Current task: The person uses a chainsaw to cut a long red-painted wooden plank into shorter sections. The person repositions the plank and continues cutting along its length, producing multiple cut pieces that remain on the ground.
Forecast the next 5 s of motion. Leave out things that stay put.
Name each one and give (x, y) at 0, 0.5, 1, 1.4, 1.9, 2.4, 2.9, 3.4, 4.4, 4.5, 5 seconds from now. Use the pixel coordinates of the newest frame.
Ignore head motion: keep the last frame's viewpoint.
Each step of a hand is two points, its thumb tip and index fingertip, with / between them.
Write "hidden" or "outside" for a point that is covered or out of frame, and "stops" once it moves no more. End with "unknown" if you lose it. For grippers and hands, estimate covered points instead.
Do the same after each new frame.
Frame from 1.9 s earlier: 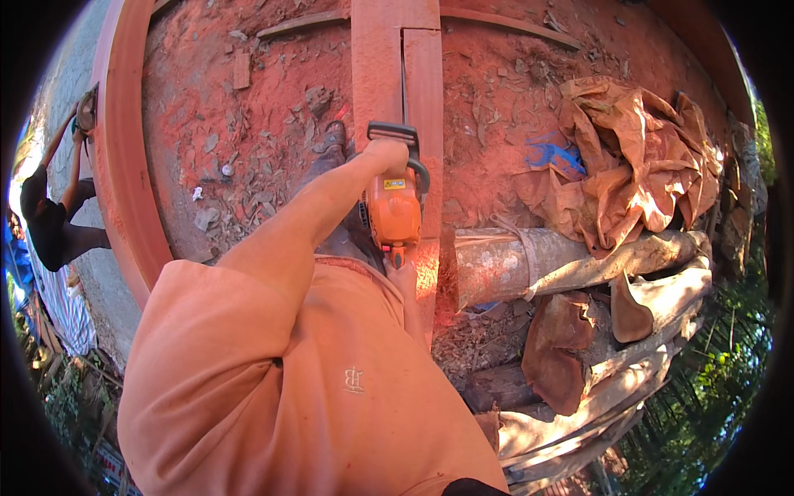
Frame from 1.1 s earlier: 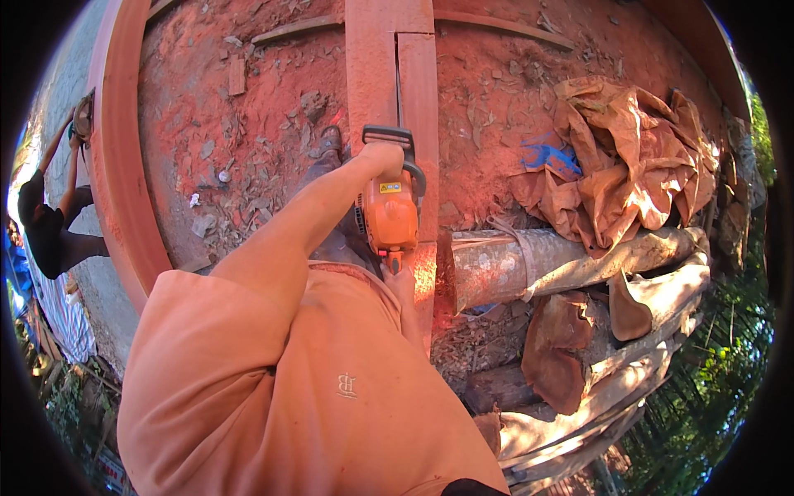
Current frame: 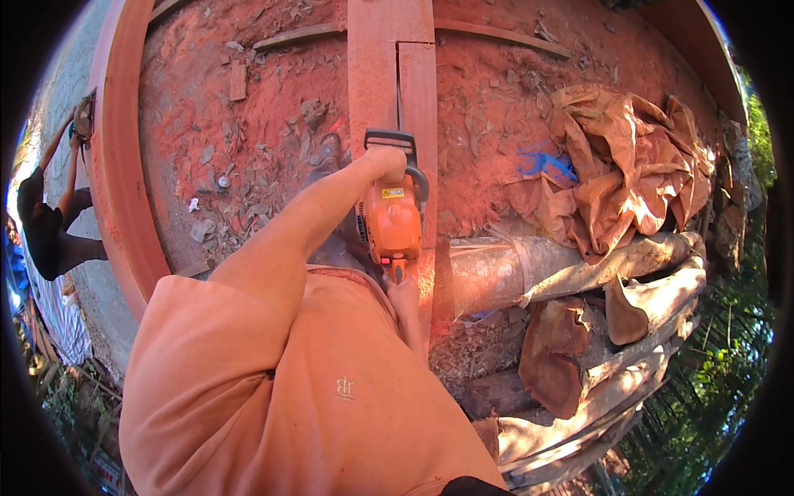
orange chainsaw: (393, 213) (394, 221) (390, 223) (391, 234) (393, 247) (396, 264) (392, 242) (391, 240) (393, 275) (392, 271) (392, 234)
left hand: (394, 175)/(390, 175) (397, 182)/(392, 180) (394, 186)/(390, 184) (393, 197)/(389, 195) (400, 215)/(393, 209) (402, 232)/(397, 228) (399, 206)/(393, 202) (395, 205)/(388, 201) (399, 242)/(395, 237) (398, 236)/(393, 232) (394, 194)/(389, 194)
right hand: (384, 277)/(395, 277) (385, 284)/(396, 285) (382, 285)/(393, 285) (382, 295)/(392, 297) (386, 306)/(396, 309) (388, 322)/(397, 324) (385, 300)/(396, 301) (383, 297)/(393, 294) (385, 338)/(394, 337) (385, 333)/(394, 332) (381, 299)/(392, 303)

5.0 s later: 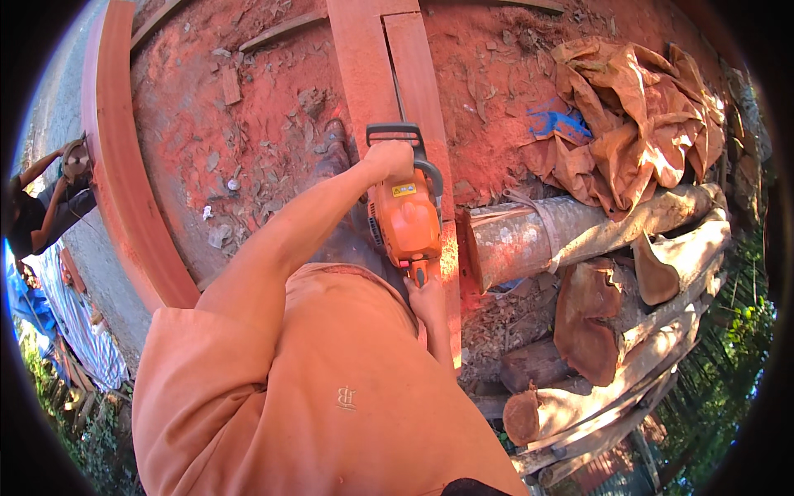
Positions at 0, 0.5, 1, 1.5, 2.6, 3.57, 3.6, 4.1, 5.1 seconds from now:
orange chainsaw: (407, 211) (412, 233) (410, 236) (405, 208) (409, 223) (410, 229) (410, 230) (405, 215) (415, 247)
left hand: (403, 169)/(398, 170) (410, 193)/(407, 191) (409, 193)/(405, 191) (402, 165)/(397, 165) (408, 181)/(403, 179) (407, 184)/(398, 183) (407, 187)/(399, 186) (403, 175)/(397, 173) (415, 210)/(408, 206)
right hand: (405, 279)/(417, 282) (413, 302)/(423, 302) (412, 304)/(422, 303) (404, 274)/(415, 276) (411, 293)/(423, 295) (411, 300)/(422, 300) (412, 303)/(423, 304) (407, 286)/(420, 285) (414, 316)/(423, 313)

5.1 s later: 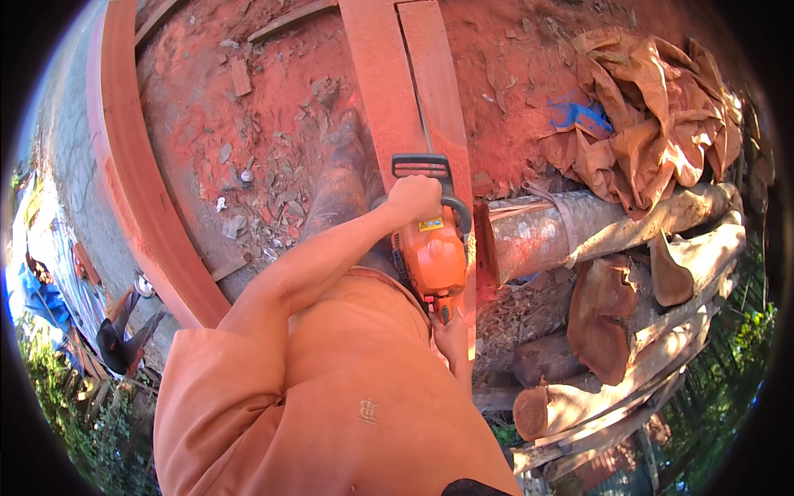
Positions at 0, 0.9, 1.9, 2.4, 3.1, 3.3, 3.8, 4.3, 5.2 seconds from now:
orange chainsaw: (433, 244) (414, 163) (379, 81) (383, 56) (368, 50) (365, 47) (360, 48) (361, 38) (356, 22)
left hand: (433, 207)/(427, 203) (413, 121)/(414, 121) (389, 52)/(388, 60) (391, 34)/(385, 43) (378, 28)/(371, 38) (378, 27)/(371, 35) (362, 30)/(362, 39) (364, 18)/(355, 23) (363, 8)/(355, 12)
right hand: (431, 314)/(440, 310) (412, 264)/(431, 260) (358, 174)/(391, 175) (363, 134)/(399, 140) (335, 112)/(369, 116) (338, 108)/(359, 110) (337, 103)/(356, 100) (340, 93)/(355, 89) (332, 70)/(344, 68)

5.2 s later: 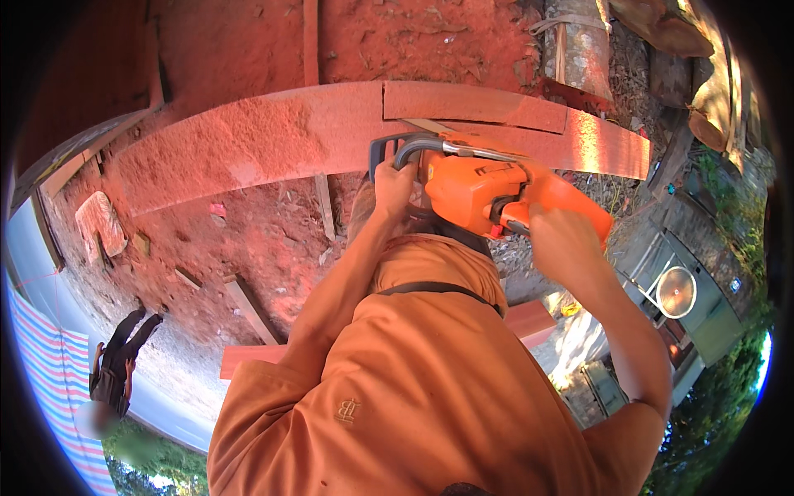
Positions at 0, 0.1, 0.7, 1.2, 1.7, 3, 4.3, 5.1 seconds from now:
orange chainsaw: (465, 188) (462, 189) (450, 188) (448, 189) (446, 189) (440, 189) (429, 185) (437, 182)
left hand: (413, 164)/(415, 171) (410, 164)/(412, 170) (396, 163)/(394, 172) (393, 162)/(390, 171) (390, 163)/(388, 172) (382, 163)/(378, 172) (373, 160)/(373, 167) (382, 157)/(384, 163)
right hand: (547, 237)/(545, 228) (543, 240)/(541, 233) (519, 239)/(518, 232) (512, 237)/(513, 237) (506, 237)/(507, 238) (498, 246)/(501, 245) (473, 243)/(477, 243) (499, 235)/(500, 231)

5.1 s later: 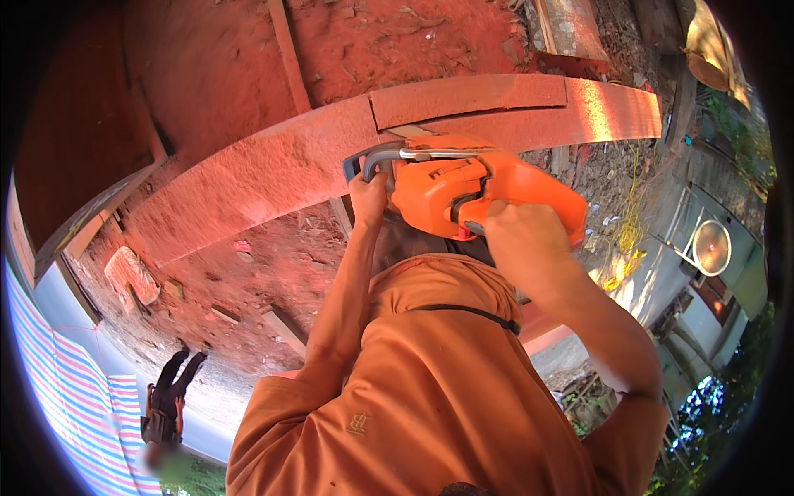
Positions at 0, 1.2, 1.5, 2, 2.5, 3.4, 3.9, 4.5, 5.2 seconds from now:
orange chainsaw: (437, 188) (492, 152) (537, 184) (579, 226) (467, 242) (487, 313) (486, 309) (512, 267) (502, 281)
left hand: (381, 173)/(384, 178) (428, 157)/(435, 163) (476, 169)/(479, 172) (570, 234)/(566, 222) (443, 286)/(445, 292) (493, 324)/(496, 325) (499, 313)/(506, 313) (530, 267)/(535, 266) (524, 277)/(528, 274)
right hand: (506, 233)/(507, 229) (589, 176)/(588, 163) (631, 232)/(626, 199) (612, 273)/(617, 248) (522, 207)/(507, 195) (545, 119)/(543, 112) (437, 92)/(417, 91) (387, 202)/(359, 190) (319, 318)/(307, 319)

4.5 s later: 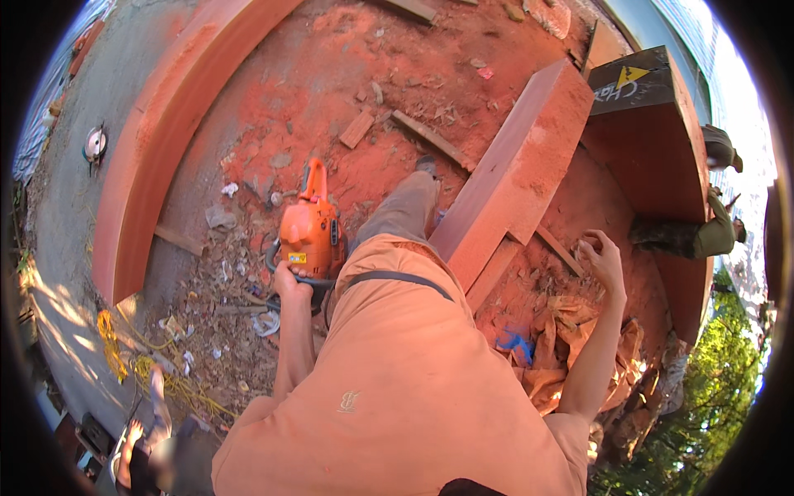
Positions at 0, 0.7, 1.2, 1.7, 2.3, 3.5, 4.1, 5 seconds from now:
orange chainsaw: (306, 239) (301, 217) (293, 182) (266, 152) (249, 167) (214, 205) (226, 188) (133, 165)
left hand: (289, 260)/(288, 266) (284, 245)/(288, 253) (282, 206)/(284, 211) (262, 178)/(266, 182) (267, 179)/(269, 180) (227, 224)/(226, 218) (240, 212)/(238, 208) (113, 205)/(122, 191)
right hand: (582, 241)/(585, 234) (541, 115)/(540, 105) (558, 155)/(559, 159) (410, 11)/(409, 10) outside outside outside (289, 24)/(298, 27)

